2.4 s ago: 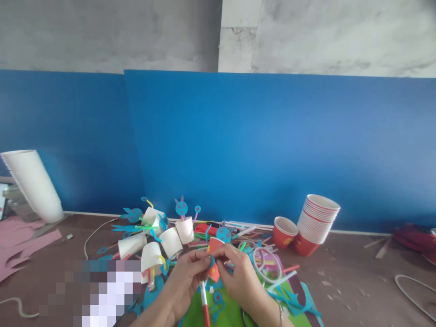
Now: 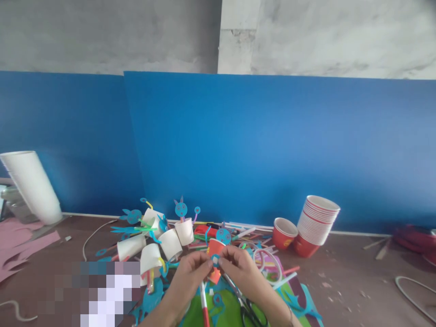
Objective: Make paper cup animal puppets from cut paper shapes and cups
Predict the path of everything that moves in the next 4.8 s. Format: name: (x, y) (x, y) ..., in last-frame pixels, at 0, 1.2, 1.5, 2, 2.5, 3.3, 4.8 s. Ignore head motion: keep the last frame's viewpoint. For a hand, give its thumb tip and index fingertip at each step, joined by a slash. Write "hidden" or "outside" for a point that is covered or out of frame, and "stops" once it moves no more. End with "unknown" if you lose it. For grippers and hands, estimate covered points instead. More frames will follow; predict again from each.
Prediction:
small blue paper circle: (215, 260) (212, 261) (213, 261) (211, 255) (218, 263) (212, 253) (247, 243)
left hand: (218, 259)/(212, 273) (207, 263)/(211, 271) (208, 262)/(211, 272) (206, 260)/(210, 267) (211, 270)/(216, 272) (212, 255)/(211, 268) (221, 268)/(204, 241)
right hand: (218, 260)/(223, 269) (215, 259)/(213, 272) (216, 259)/(212, 270) (225, 258)/(230, 271) (221, 258)/(222, 269) (213, 254)/(216, 265) (249, 241)/(253, 245)

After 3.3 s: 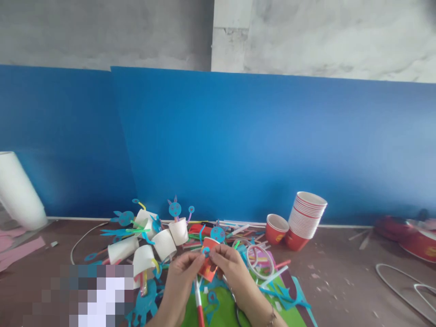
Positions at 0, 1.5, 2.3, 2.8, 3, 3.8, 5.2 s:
small blue paper circle: (206, 252) (241, 239) (240, 238) (236, 242) (234, 244) hidden hidden
left hand: (206, 254)/(206, 266) (215, 266)/(198, 239) (215, 267)/(197, 241) (215, 267)/(197, 240) (216, 269)/(197, 242) (215, 268)/(197, 242) (212, 267)/(217, 247)
right hand: (207, 252)/(210, 263) (243, 238)/(247, 242) (239, 237)/(242, 236) (235, 238)/(234, 246) (235, 241)/(235, 249) (237, 234)/(235, 245) (244, 259)/(242, 264)

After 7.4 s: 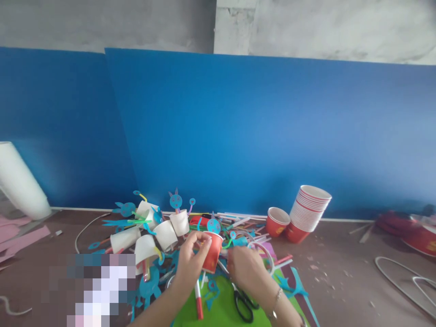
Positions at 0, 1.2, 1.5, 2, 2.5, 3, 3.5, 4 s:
small blue paper circle: (212, 286) (214, 240) (212, 242) (210, 239) (209, 237) (213, 238) (214, 239) (214, 244)
left hand: (209, 239)/(210, 241) (212, 239)/(206, 233) (211, 242)/(208, 240) (209, 237)/(207, 242) (209, 233)/(207, 239) (214, 237)/(212, 248) (214, 236)/(214, 240) (220, 245)/(215, 256)
right hand: (234, 264)/(231, 267) (219, 245)/(214, 250) (219, 250)/(212, 253) (218, 248)/(210, 247) (215, 240)/(213, 246) (216, 240)/(214, 245) (216, 239)/(216, 247) (216, 240)/(218, 247)

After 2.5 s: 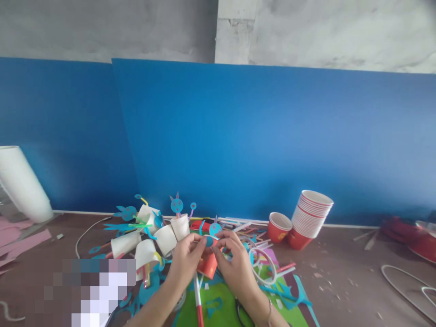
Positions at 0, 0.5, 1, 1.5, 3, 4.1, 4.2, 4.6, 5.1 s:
small blue paper circle: (210, 242) (214, 243) (216, 244) (215, 249) (214, 249) (220, 238) (218, 236) (210, 225) (211, 227)
left hand: (210, 238)/(208, 244) (215, 242)/(213, 254) (215, 241)/(216, 245) (222, 250)/(217, 261) (211, 250)/(213, 258) (203, 230)/(200, 226) (206, 227)/(204, 226) (210, 229)/(212, 230) (213, 229)/(212, 232)
right hand: (217, 245)/(214, 252) (218, 245)/(215, 250) (217, 244)/(217, 253) (217, 245)/(219, 253) (219, 246)/(215, 256) (223, 238)/(225, 242) (220, 235)/(223, 241) (212, 222)/(214, 233) (214, 224)/(215, 229)

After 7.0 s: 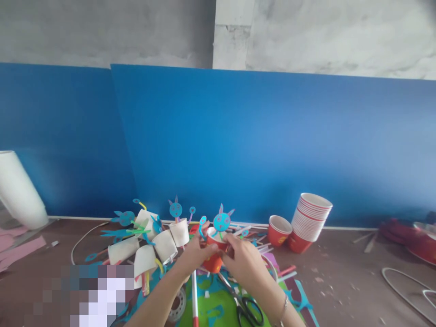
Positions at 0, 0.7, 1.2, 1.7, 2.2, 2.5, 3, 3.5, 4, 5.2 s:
red paper cup puppet with blue animal head: (215, 251) (200, 230) (212, 230) (212, 229) (209, 227) (206, 227) (210, 232) (220, 242) (221, 243) (199, 228)
small blue paper circle: hidden (208, 197) (240, 209) (241, 210) (234, 203) (228, 200) (233, 206) (247, 218) (249, 220) (221, 212)
small blue paper circle: (203, 221) (175, 209) (187, 202) (187, 203) (186, 201) (183, 202) (188, 203) (198, 209) (200, 209) (187, 203)
black-handled scissors: (243, 304) (243, 304) (243, 304) (243, 304) (243, 304) (241, 303) (240, 289) (240, 275) (240, 277) (225, 291)
right hand: (224, 252)/(220, 247) (210, 263)/(211, 270) (209, 251)/(207, 258) (208, 250)/(207, 257) (217, 250)/(215, 258) (255, 312)/(236, 286) (260, 305)/(237, 286) (240, 295)/(233, 274) (240, 294)/(234, 284) (236, 320)/(227, 287)

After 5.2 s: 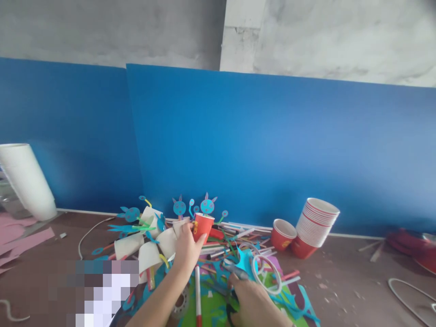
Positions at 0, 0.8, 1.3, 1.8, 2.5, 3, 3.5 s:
black-handled scissors: (228, 292) (228, 299) (228, 299) (228, 299) (228, 299) (227, 304) (226, 308)
red paper cup with yellow print: hidden (322, 212) (320, 212) (322, 210) (289, 211) (211, 257) (209, 269)
left hand: (201, 235)/(196, 227) (194, 241)/(208, 225) (197, 238)/(206, 218) (199, 239)/(204, 218) (231, 251)/(222, 220) (214, 255)/(217, 255) (207, 264)/(213, 268)
right hand: (239, 323)/(230, 289) (254, 263)/(247, 272) (334, 212)/(321, 212) (333, 206)/(329, 213) (299, 216)/(297, 222) (239, 301)/(226, 289) (238, 300)/(228, 292)

